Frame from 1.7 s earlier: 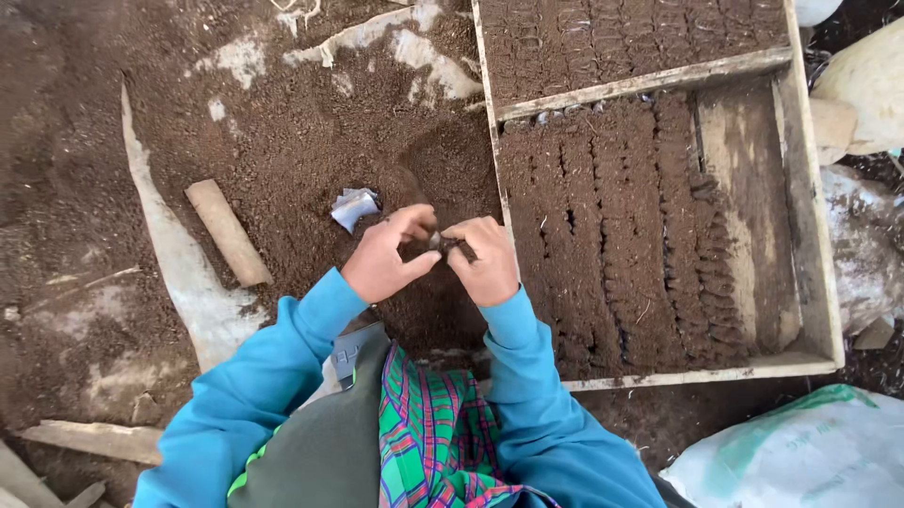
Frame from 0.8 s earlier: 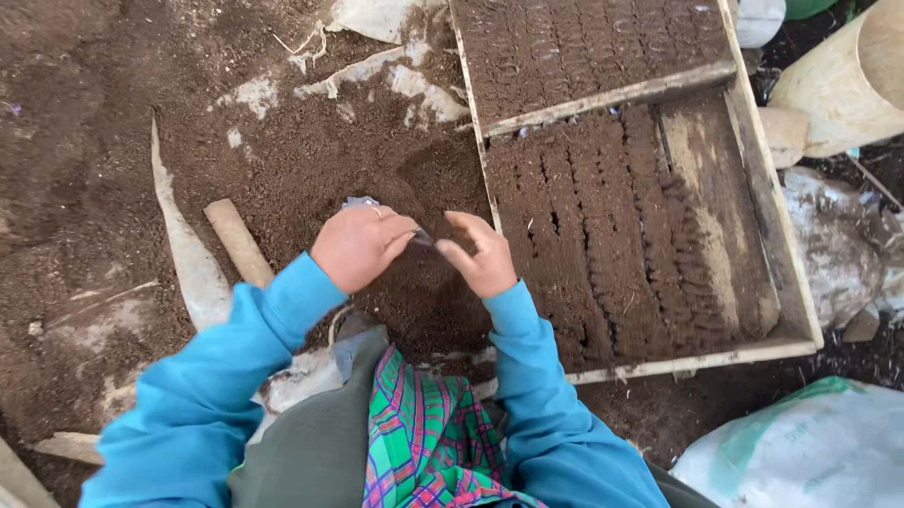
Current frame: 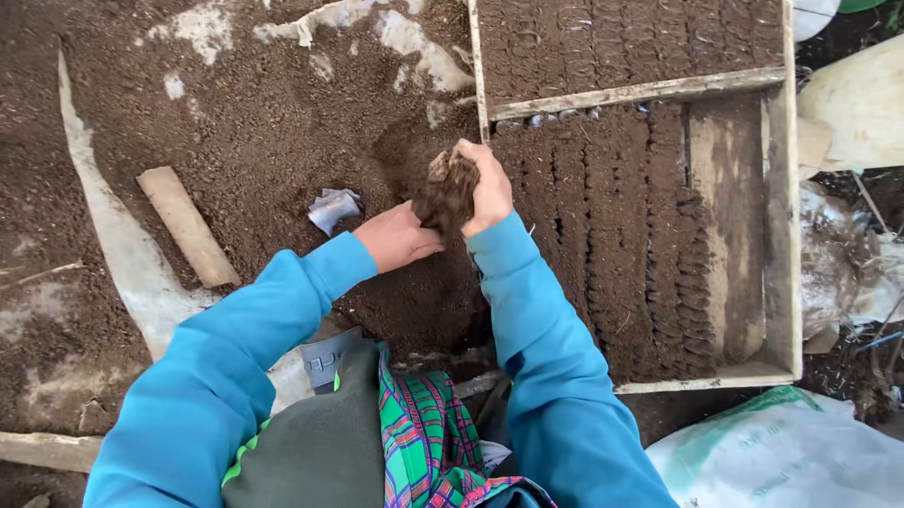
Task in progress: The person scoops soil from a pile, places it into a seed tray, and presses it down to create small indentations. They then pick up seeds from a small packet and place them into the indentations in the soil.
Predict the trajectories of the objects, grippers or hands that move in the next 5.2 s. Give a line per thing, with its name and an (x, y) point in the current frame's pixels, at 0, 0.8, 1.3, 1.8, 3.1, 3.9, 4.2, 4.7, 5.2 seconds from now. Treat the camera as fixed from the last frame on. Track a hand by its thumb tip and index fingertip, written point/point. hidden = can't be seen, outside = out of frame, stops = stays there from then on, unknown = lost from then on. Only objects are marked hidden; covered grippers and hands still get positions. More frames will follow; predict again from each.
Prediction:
small plastic seedling bag: hidden hidden (414, 268) (654, 197) hidden hidden hidden hidden hidden
small plastic seedling bag: hidden hidden hidden hidden hidden (408, 270) (408, 276) (632, 206) hidden
left hand: (450, 242)/(445, 241) (436, 250)/(427, 249) (420, 283)/(414, 279) (341, 218)/(348, 187) (425, 240)/(424, 238) (427, 294)/(418, 262) (419, 295)/(413, 258) (360, 234)/(365, 185) (316, 204)/(312, 215)
right hand: (460, 141)/(445, 146) (449, 253)/(447, 206) (428, 250)/(415, 241) (654, 203)/(647, 184) (434, 175)/(410, 172) (435, 272)/(430, 218) (421, 247)/(409, 240) (637, 212)/(635, 191) (677, 162)/(680, 122)

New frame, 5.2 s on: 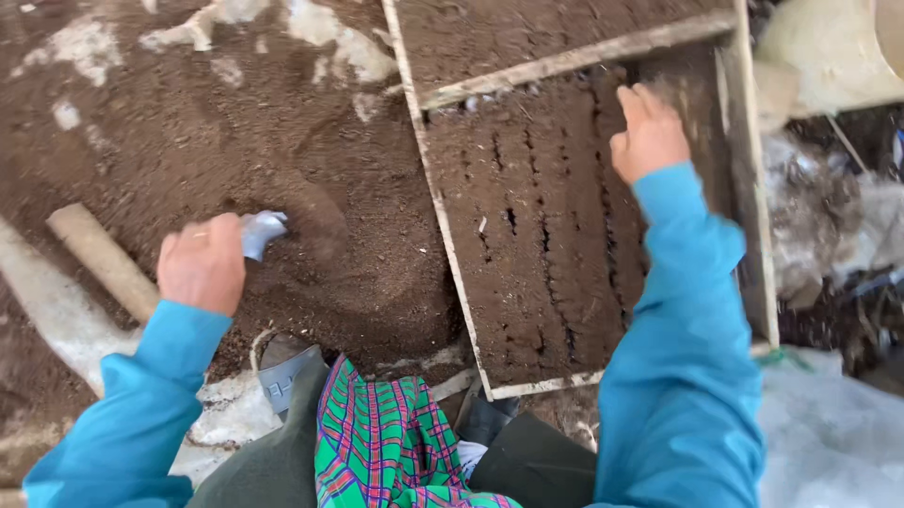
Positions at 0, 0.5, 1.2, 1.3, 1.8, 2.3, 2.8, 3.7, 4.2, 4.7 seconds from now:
small plastic seedling bag: hidden (342, 290) (349, 278) (350, 277) (354, 269) (345, 280) (604, 151) hidden hidden hidden
small plastic seedling bag: hidden hidden hidden hidden hidden hidden hidden (346, 271) (366, 281) (358, 280)
left hand: (230, 228)/(227, 241) (355, 269)/(355, 274) (360, 260)/(363, 258) (357, 269)/(359, 264) (355, 260)/(356, 257) (354, 292)/(349, 258) (259, 249)/(258, 218) (347, 253)/(356, 253) (372, 265)/(378, 267) (358, 254)/(357, 246)
right hand: (625, 134)/(624, 89) (340, 156)/(357, 162) (348, 191)/(315, 199) (356, 161)/(380, 154) (369, 260)/(355, 208) (354, 263)/(343, 256) (614, 155)/(603, 136) (304, 145)/(322, 146) (337, 175)/(357, 171) (367, 164)/(387, 156)

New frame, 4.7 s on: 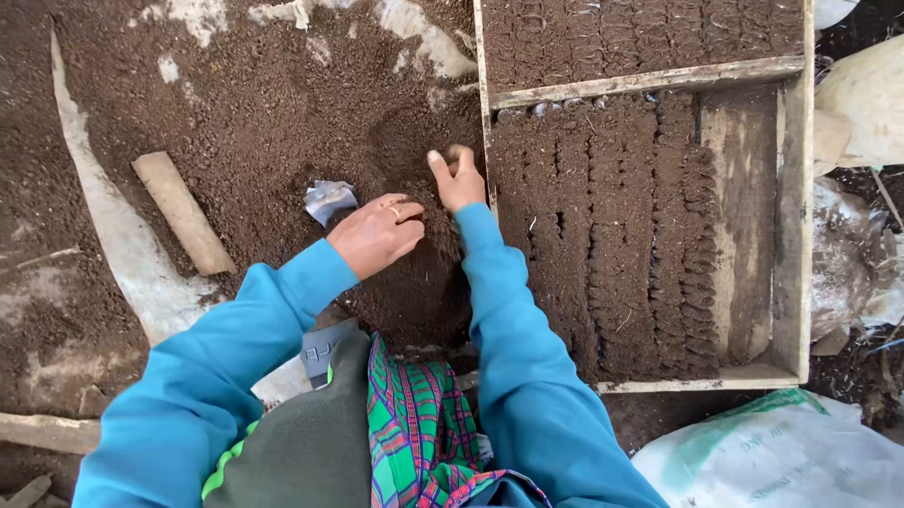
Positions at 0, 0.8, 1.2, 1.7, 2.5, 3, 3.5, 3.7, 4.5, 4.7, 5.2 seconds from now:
small plastic seedling bag: (414, 260) (400, 258) (421, 246) (705, 128) hidden hidden hidden hidden hidden hidden hidden
small plastic seedling bag: hidden hidden hidden hidden (403, 232) hidden hidden hidden (446, 245) (674, 144) hidden
left hand: (420, 234)/(420, 227) (407, 279)/(401, 261) (417, 261)/(417, 192) (338, 201)/(321, 212) (403, 219)/(410, 209) (420, 226)/(411, 229) (417, 233)/(413, 230) (423, 237)/(423, 233) (436, 259)/(435, 201) (342, 202)/(341, 191) (317, 189)/(316, 199)
right hand: (434, 154)/(450, 150) (408, 220)/(409, 202) (426, 257)/(424, 226) (721, 136)/(700, 113) (403, 154)/(427, 107) (425, 173)/(408, 171) (418, 153)/(397, 158) (429, 243)/(426, 191) (456, 251)/(451, 227) (678, 145)/(677, 132) (700, 122)/(706, 91)

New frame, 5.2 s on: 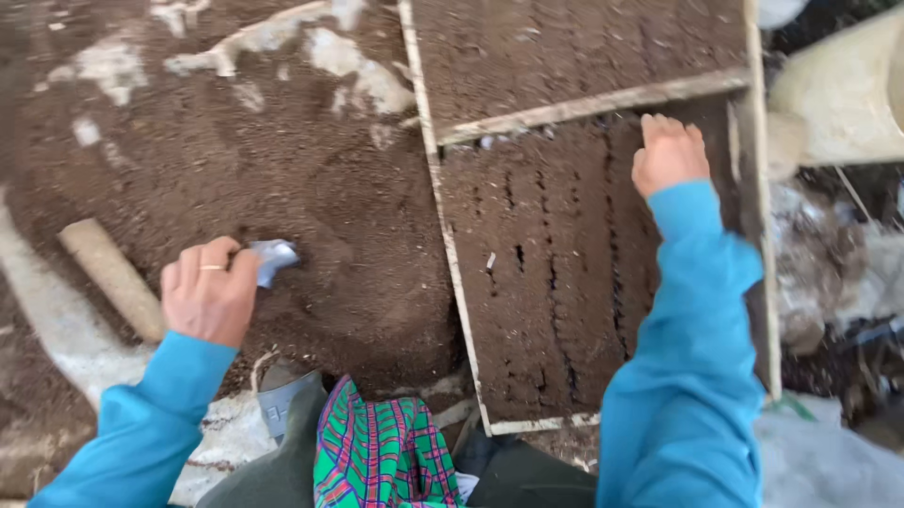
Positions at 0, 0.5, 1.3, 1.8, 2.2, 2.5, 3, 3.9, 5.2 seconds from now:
small plastic seedling bag: hidden hidden hidden (354, 313) (371, 306) (648, 153) hidden hidden hidden
left hand: (246, 260)/(244, 272) (367, 297)/(372, 295) (362, 287)/(356, 287) (364, 332)/(352, 304) (362, 324)/(365, 259) (261, 264)/(257, 256) (232, 253)/(231, 264) (361, 296)/(363, 289) (365, 322)/(369, 258)
right hand: (645, 150)/(648, 118) (375, 181)/(373, 179) (381, 239)/(368, 229) (364, 270)/(360, 257) (373, 319)/(367, 282) (640, 156)/(644, 138) (615, 136)/(607, 121) (368, 196)/(394, 187) (407, 314)/(405, 284)

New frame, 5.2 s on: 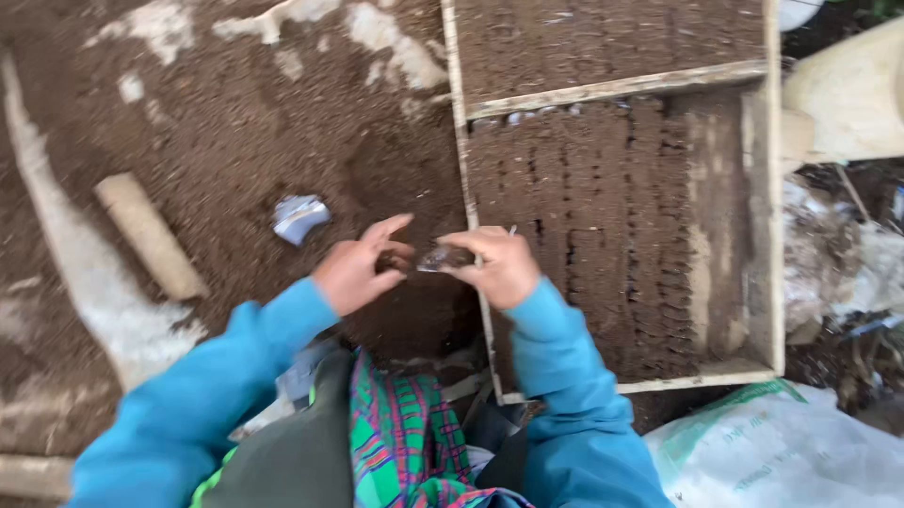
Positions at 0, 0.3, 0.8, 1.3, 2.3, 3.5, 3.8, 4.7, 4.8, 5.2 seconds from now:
small plastic seedling bag: (442, 258) (694, 105) hidden hidden hidden hidden hidden hidden hidden hidden
small plastic seedling bag: hidden hidden hidden hidden (381, 270) (676, 102) hidden hidden hidden hidden
left hand: (400, 276)/(407, 214) (304, 222)/(295, 213) (304, 216)/(297, 227) (407, 246)/(403, 252) (394, 296)/(390, 254) (297, 216)/(299, 210) (298, 219)/(295, 209) (288, 208)/(274, 212) (302, 218)/(292, 219) (400, 260)/(393, 254)
right hand: (441, 269)/(441, 240) (702, 111)/(697, 86) (568, 117)/(573, 105) (394, 164)/(388, 157) (402, 267)/(401, 209) (685, 106)/(671, 90) (669, 102)/(664, 95) (386, 111)/(370, 67) (354, 111)/(350, 104) (427, 142)/(418, 172)

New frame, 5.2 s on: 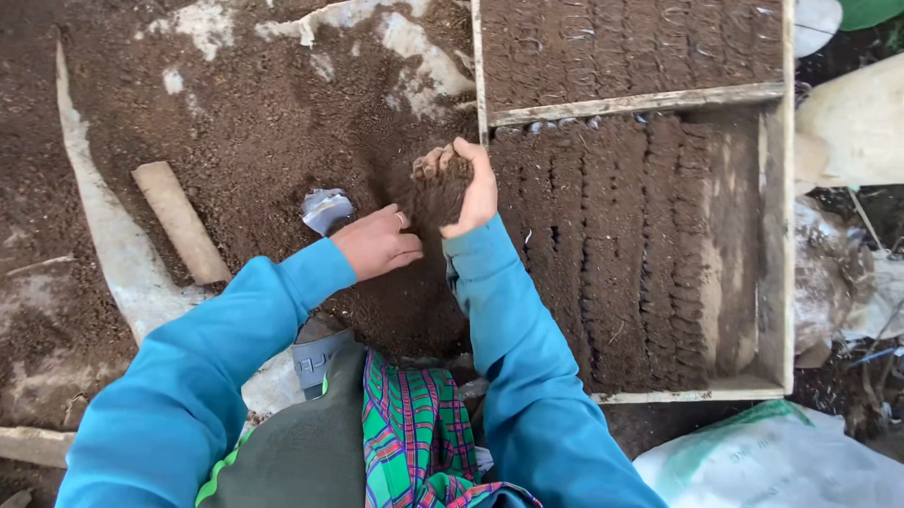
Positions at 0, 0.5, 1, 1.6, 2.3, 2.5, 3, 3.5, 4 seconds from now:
left hand: (420, 255)/(414, 249) (419, 256)/(420, 250) (420, 290)/(412, 243) (410, 276)/(413, 212) (330, 197)/(315, 213) (337, 191)/(324, 194) (423, 252)/(429, 256) (418, 255)/(414, 249) (408, 237)/(403, 233)
right hand: (456, 141)/(446, 169) (407, 162)/(411, 170) (426, 272)/(418, 225) (411, 280)/(412, 231) (701, 124)/(688, 106) (696, 122)/(683, 110) (414, 202)/(406, 174) (428, 155)/(445, 145) (444, 208)/(436, 177)

